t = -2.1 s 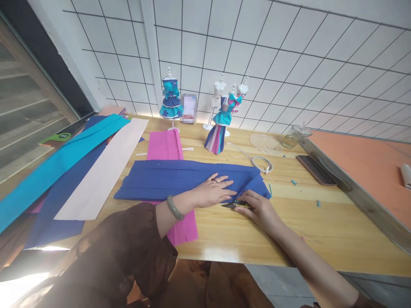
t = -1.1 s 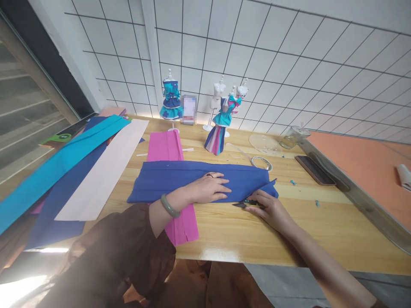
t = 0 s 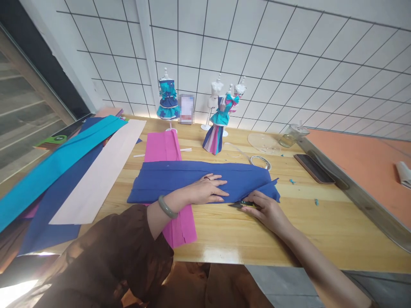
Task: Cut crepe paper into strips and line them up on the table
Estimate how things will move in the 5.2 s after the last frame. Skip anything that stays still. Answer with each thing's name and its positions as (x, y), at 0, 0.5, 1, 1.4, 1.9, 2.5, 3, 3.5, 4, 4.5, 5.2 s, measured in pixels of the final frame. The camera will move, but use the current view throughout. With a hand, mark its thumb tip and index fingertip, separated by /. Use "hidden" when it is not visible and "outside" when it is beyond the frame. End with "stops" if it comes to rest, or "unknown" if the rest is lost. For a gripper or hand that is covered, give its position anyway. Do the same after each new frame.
dark blue crepe paper sheet: (203, 181) (203, 181) (204, 182) (204, 181) (205, 181) (212, 180) stops
black and yellow thread snips: (242, 204) (236, 204) (236, 205) (232, 204) (233, 204) (239, 205) (239, 203) (238, 204) (233, 204) (237, 204) (231, 204)
right hand: (244, 208)/(243, 203) (237, 208)/(236, 202) (238, 210)/(237, 204) (233, 208)/(232, 203) (235, 209)/(235, 204) (241, 210)/(241, 204) (240, 208)/(240, 202) (241, 208)/(240, 205) (235, 208)/(235, 203) (238, 209)/(237, 205) (233, 209)/(233, 205)

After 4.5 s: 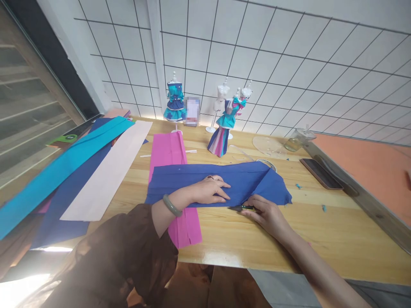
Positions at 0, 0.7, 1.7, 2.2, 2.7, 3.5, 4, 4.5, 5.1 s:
black and yellow thread snips: (242, 207) (237, 206) (235, 206) (234, 208) (228, 207) (225, 208) (224, 208) (223, 208) (219, 206)
left hand: (226, 201)/(230, 202) (225, 202)/(230, 202) (226, 202)/(231, 202) (213, 203)/(215, 200) stops
right hand: (244, 212)/(243, 208) (239, 211)/(238, 208) (235, 211)/(235, 208) (235, 212)/(235, 207) (229, 212)/(230, 206) (227, 213)/(227, 207) (224, 211)/(225, 208) (224, 213)/(224, 208) (220, 211)/(220, 208)

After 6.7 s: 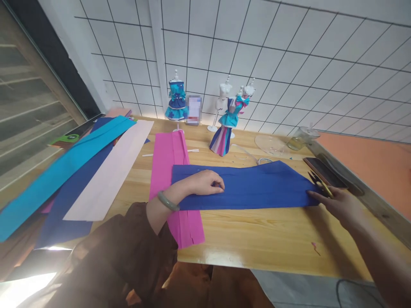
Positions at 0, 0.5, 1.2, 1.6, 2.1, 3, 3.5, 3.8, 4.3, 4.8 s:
dark blue crepe paper sheet: (244, 186) (260, 191) (263, 190) (262, 190) (261, 190) (260, 189) (259, 189) (259, 189) stops
black and yellow thread snips: (320, 184) (357, 198) (272, 224) (277, 224) (277, 226) (276, 220) (285, 220) (284, 220) (265, 217) (258, 214)
left hand: (223, 192)/(224, 192) (228, 211)/(230, 199) (239, 211)/(238, 210) (240, 208)/(237, 209) (239, 207)/(235, 201) (236, 197)/(234, 199) (235, 197)/(234, 199) (236, 197)/(234, 199) (237, 198)/(234, 200) (238, 199)/(237, 198)
right hand: (309, 191)/(316, 187) (336, 200)/(352, 196) (277, 231)/(275, 224) (281, 231)/(279, 225) (280, 232)/(277, 225) (281, 227)/(280, 221) (290, 227)/(290, 222) (287, 226)/(286, 222) (267, 222)/(266, 216) (261, 219)/(260, 214)

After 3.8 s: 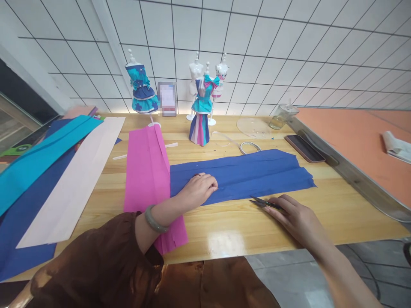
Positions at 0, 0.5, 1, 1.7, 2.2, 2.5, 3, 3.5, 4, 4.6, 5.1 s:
black and yellow thread snips: (265, 203) (247, 203) (240, 202) (239, 201) (238, 200) (239, 200) (238, 202) (235, 201) (233, 202) stops
left hand: (216, 188)/(215, 191) (217, 189)/(215, 191) (219, 191)/(218, 189) (220, 200)/(221, 191) (220, 199)/(222, 194) (220, 200)/(222, 194) (219, 201)/(222, 194) (218, 201)/(222, 194) (218, 199)/(222, 195) (217, 197)/(222, 195) (211, 202)/(219, 197)
right hand: (268, 209)/(268, 204) (249, 209)/(249, 202) (242, 207)/(242, 201) (241, 206)/(241, 200) (240, 206)/(241, 201) (240, 205)/(242, 202) (239, 207)/(241, 202) (235, 206)/(238, 203) (233, 208)/(236, 202) stops

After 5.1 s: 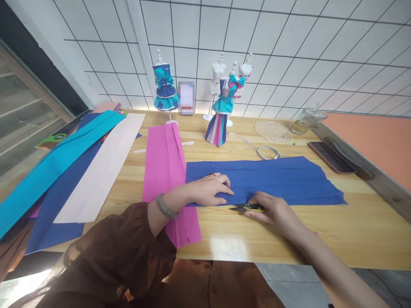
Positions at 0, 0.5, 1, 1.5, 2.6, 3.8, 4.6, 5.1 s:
black and yellow thread snips: (247, 207) (244, 205) (244, 205) (241, 206) (240, 209) (247, 220) (245, 212) (236, 210)
left hand: (226, 203)/(235, 198) (226, 202)/(235, 199) (226, 202)/(235, 199) (227, 202)/(235, 199) (227, 201)/(235, 199) (217, 198)/(215, 196) (219, 197)/(217, 195) (216, 203)/(225, 191)
right hand: (247, 213)/(250, 208) (244, 210)/(247, 207) (244, 210)/(248, 209) (241, 212)/(244, 208) (240, 214)/(243, 210) (249, 226)/(248, 219) (245, 217)/(247, 213) (236, 214)/(238, 211)

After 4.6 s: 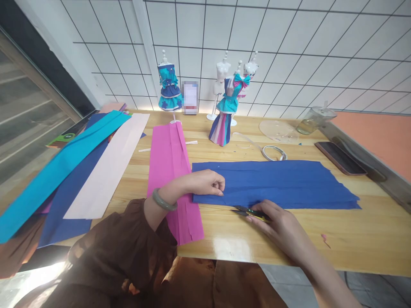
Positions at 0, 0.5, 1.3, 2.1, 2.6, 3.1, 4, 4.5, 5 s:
dark blue crepe paper sheet: (270, 184) (269, 184) (271, 186) (272, 188) (280, 191) stops
black and yellow thread snips: (250, 212) (240, 210) (239, 209) (241, 209) (252, 214) (246, 213) (245, 212) (241, 213) (241, 214)
left hand: (223, 196)/(221, 195) (220, 202)/(229, 191) (220, 200)/(220, 197) (220, 200)/(221, 195) (229, 208)/(240, 195) stops
right hand: (250, 218)/(251, 213) (240, 214)/(242, 211) (239, 214)/(242, 210) (240, 214)/(243, 210) (254, 220)/(256, 215) (247, 219)/(249, 215) (246, 219)/(249, 216) (241, 219)/(244, 215) (241, 220)/(244, 216)

